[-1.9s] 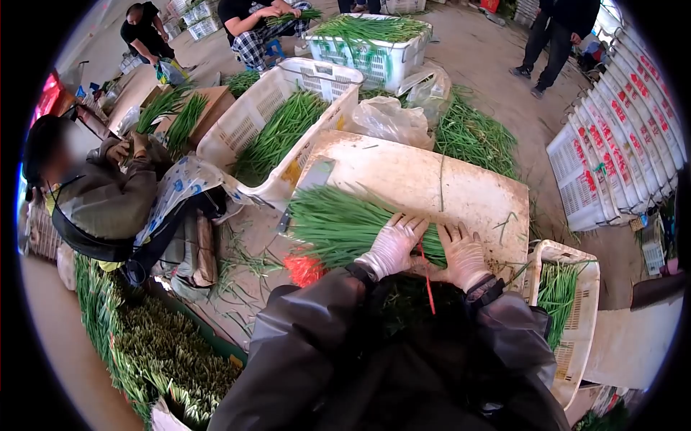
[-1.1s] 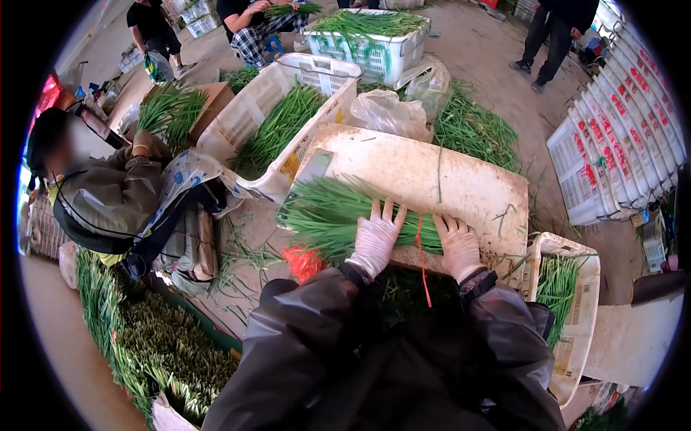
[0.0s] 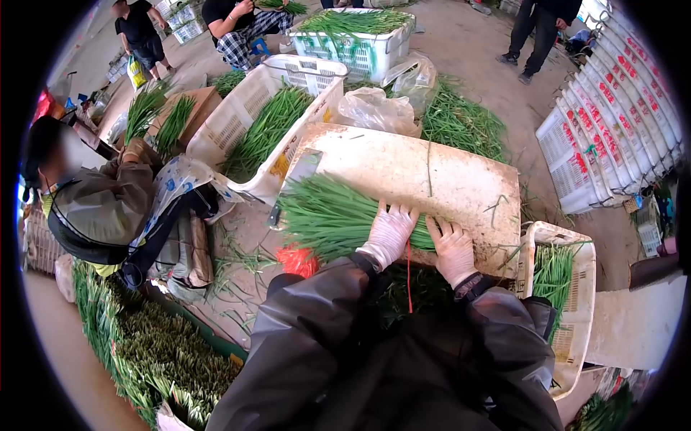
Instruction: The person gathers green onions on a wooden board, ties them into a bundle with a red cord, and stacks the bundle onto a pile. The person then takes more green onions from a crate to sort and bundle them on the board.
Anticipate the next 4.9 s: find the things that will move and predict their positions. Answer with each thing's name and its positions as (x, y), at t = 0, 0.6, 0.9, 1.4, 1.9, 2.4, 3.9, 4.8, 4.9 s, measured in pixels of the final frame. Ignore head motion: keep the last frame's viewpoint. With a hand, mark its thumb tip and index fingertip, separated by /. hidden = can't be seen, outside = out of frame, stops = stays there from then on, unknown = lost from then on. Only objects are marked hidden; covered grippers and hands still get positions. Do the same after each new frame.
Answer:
green onion bundle tied with red cord: (356, 219) (357, 223) (348, 223) (374, 221) (409, 254) (422, 257) (443, 274) (440, 284) (437, 281)
left hand: (403, 229)/(413, 205) (397, 254)/(399, 252) (376, 225)/(380, 220) (398, 252)/(404, 233) (422, 309)/(424, 278) (421, 313)/(427, 286) (419, 290)/(424, 275) stops
right hand: (439, 247)/(431, 218) (439, 242)/(429, 216) (419, 279)/(412, 254) (425, 330)/(443, 306) (448, 275)/(466, 252) (470, 269)/(472, 261) (512, 259)/(514, 245) (464, 286)/(479, 262) (465, 283)/(477, 261)

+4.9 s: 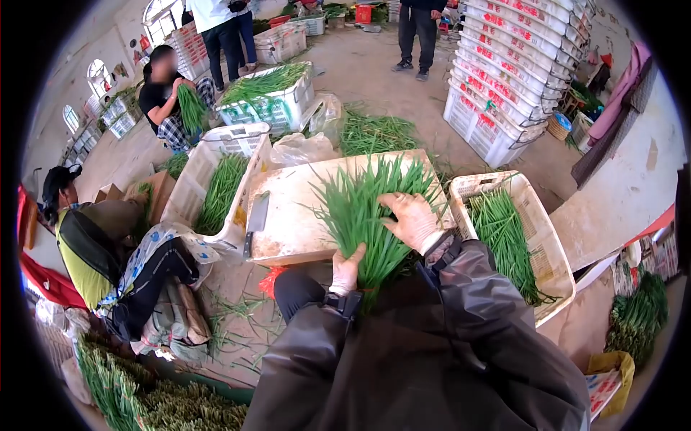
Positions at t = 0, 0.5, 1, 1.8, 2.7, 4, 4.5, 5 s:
green onion bundle tied with red cord: (369, 232) (370, 231) (330, 236) (409, 236) (568, 333) outside outside outside
left hand: (362, 245)/(362, 237) (363, 246)/(362, 238) (308, 233)/(327, 226) (359, 233)/(381, 235) (424, 225)/(420, 235) (420, 246)/(414, 252) (413, 249)/(409, 254) (413, 263)/(411, 265)
right hand: (385, 220)/(383, 201) (381, 219)/(385, 214) (423, 219)/(424, 192) (412, 248)/(428, 209) (599, 345)/(598, 340) outside outside (518, 421)/(520, 422)

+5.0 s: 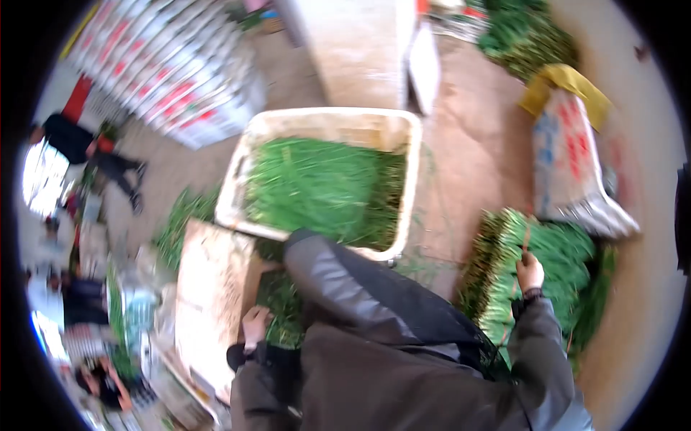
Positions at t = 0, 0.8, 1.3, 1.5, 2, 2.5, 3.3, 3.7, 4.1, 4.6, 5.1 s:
single red cord: hidden hidden hidden hidden hidden (266, 404) (147, 354) (225, 298) (227, 306) (225, 314) (224, 316)
left hand: (265, 309)/(267, 311) (234, 349)/(236, 350) (229, 368)/(230, 367) (207, 387)/(208, 384) (273, 417)/(275, 416) (261, 406)/(262, 406) (150, 381)/(152, 377) (212, 335)/(215, 335) (215, 355)/(217, 355) (219, 359)/(217, 359) (220, 359)/(218, 360)
right hand: (519, 260)/(523, 256) (387, 230)/(391, 227) (389, 228)/(390, 226) (391, 227)/(393, 224) (371, 235)/(373, 229) (374, 232)/(376, 228) (370, 237)/(374, 234) stops

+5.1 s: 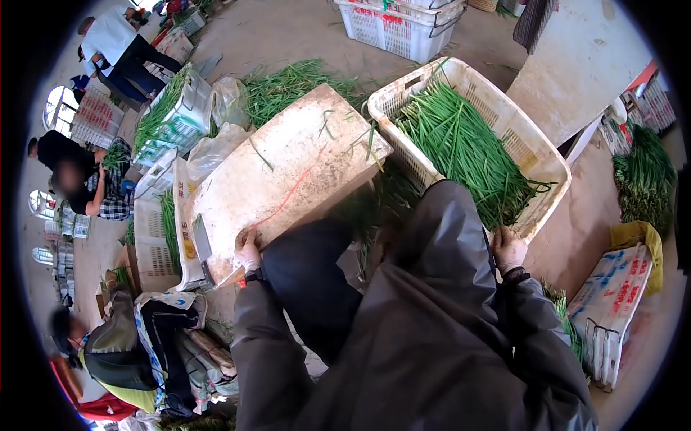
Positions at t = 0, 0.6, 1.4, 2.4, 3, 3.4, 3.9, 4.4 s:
left hand: (251, 229)/(247, 228) (250, 230)/(248, 228) (247, 227)/(232, 227) (444, 157)/(443, 145) (446, 160)/(445, 149) stops
right hand: (497, 232)/(500, 235) (498, 229)/(501, 234) (499, 232)/(503, 237) (455, 110)/(467, 117) (426, 110)/(434, 110) (418, 111)/(420, 106) (408, 146)/(409, 128) (407, 150)/(404, 138)

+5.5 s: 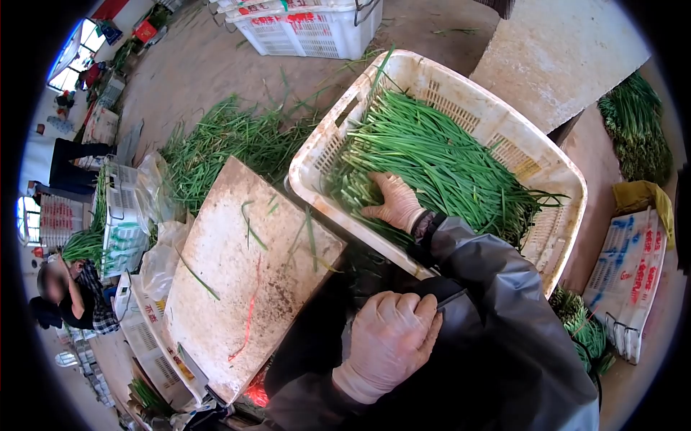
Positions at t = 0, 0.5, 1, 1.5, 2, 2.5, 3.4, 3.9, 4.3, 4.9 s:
handful of loose green onions: (405, 232) (402, 234) (401, 234) (399, 234) (410, 241) (414, 239) (436, 256) (431, 251) (448, 244) (486, 240)
right hand: (364, 212)/(372, 173) (360, 216)/(355, 176) (365, 221)/(350, 192) (368, 227)/(348, 200) (386, 245)/(361, 216) (393, 242)/(367, 205) (413, 263)/(391, 240) (416, 259)/(402, 206) (446, 251)/(431, 206) (496, 207)/(491, 192)

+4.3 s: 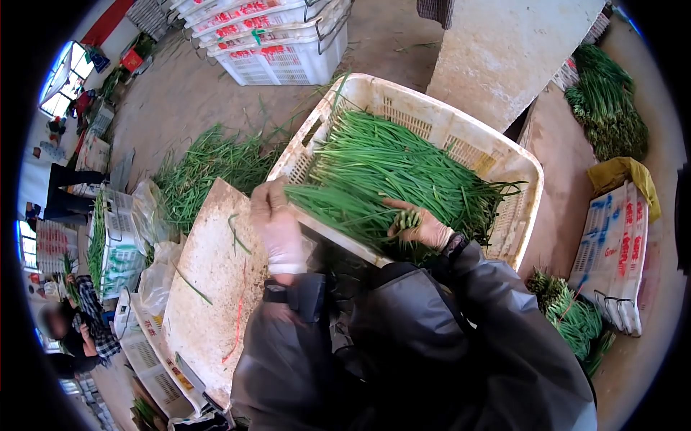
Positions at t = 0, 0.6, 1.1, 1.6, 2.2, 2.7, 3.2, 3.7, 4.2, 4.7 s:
handful of loose green onions: (394, 228) (444, 230) (390, 230) (442, 220) (373, 227) (375, 239) (380, 234) (397, 238) (374, 248) (353, 240)
left hand: (276, 182)/(282, 182) (223, 188)/(234, 179) (236, 179)/(240, 189) (280, 175)/(282, 162) (344, 181)/(349, 166) (370, 199)/(363, 194) (365, 201)/(358, 203) (389, 212)/(380, 198) (347, 220)/(342, 217) (345, 218)/(337, 216)
right hand: (401, 239)/(383, 202) (447, 198)/(442, 186) (364, 221)/(363, 217) (433, 179)/(435, 172) (344, 217)/(342, 198) (357, 240)/(347, 210) (392, 200)/(388, 195) (375, 192)/(362, 186) (357, 189)/(373, 147) (348, 196)/(351, 155)

